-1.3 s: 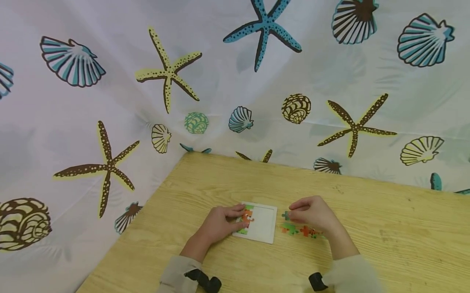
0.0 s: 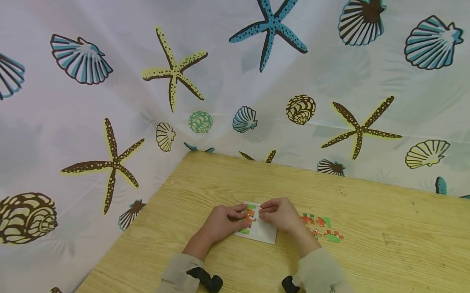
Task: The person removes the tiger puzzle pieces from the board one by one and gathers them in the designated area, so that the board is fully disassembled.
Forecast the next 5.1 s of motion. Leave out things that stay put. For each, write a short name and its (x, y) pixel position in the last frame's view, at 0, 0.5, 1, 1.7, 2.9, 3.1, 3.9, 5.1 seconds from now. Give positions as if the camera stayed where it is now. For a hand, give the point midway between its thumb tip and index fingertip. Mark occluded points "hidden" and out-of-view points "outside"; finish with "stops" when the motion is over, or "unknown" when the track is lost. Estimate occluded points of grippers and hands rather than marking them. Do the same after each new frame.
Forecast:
green and orange puzzle piece with tiger eye: (251, 208) (251, 208) (251, 207) (253, 206) (257, 214) (259, 213) (264, 216) (277, 230)
right hand: (245, 205) (240, 204) (240, 202) (240, 199) (247, 203) (248, 202) (252, 206) (264, 217)

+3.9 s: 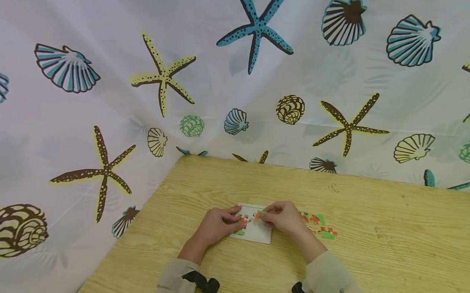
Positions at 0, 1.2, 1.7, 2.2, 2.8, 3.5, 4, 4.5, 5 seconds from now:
green and orange puzzle piece with tiger eye: (258, 216) (271, 229) (275, 236) (280, 240) (284, 243) stops
right hand: (246, 207) (258, 217) (262, 223) (265, 226) (270, 229) (270, 229) (262, 223) (245, 218) (239, 212)

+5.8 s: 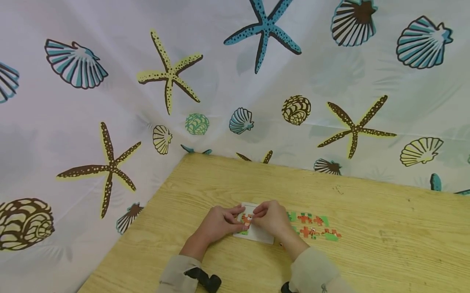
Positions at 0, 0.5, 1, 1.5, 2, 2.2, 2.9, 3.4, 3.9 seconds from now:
mostly orange tiger puzzle edge piece: (247, 219) (246, 218) (249, 217) (253, 219) (256, 220) (259, 221) (268, 224) (278, 230) (286, 233)
right hand: (239, 210) (238, 209) (241, 208) (244, 209) (247, 210) (249, 211) (258, 215) (265, 220) (271, 222)

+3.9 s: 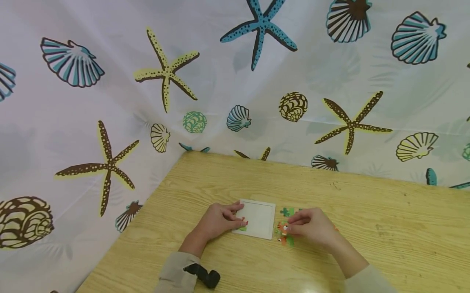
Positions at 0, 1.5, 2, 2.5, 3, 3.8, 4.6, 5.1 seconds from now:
mostly orange tiger puzzle edge piece: (283, 229) (306, 239) stops
right hand: (269, 218) (291, 230) (278, 221) (257, 220) (241, 218) (233, 214) stops

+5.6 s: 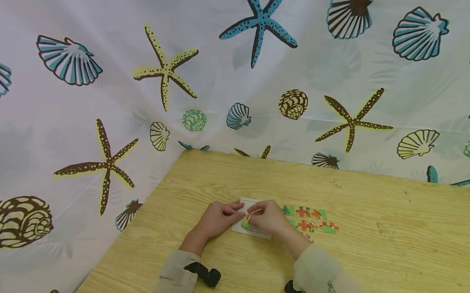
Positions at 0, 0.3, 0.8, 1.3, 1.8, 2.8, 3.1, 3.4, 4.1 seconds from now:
light green puzzle corner piece with orange patch: (247, 223) (247, 222) (253, 223) (261, 223) (270, 225) (294, 230) (300, 231) (305, 233) (319, 236)
right hand: (235, 210) (236, 211) (242, 215) (248, 212) (257, 215) (279, 218) (285, 219) (289, 221) (302, 225)

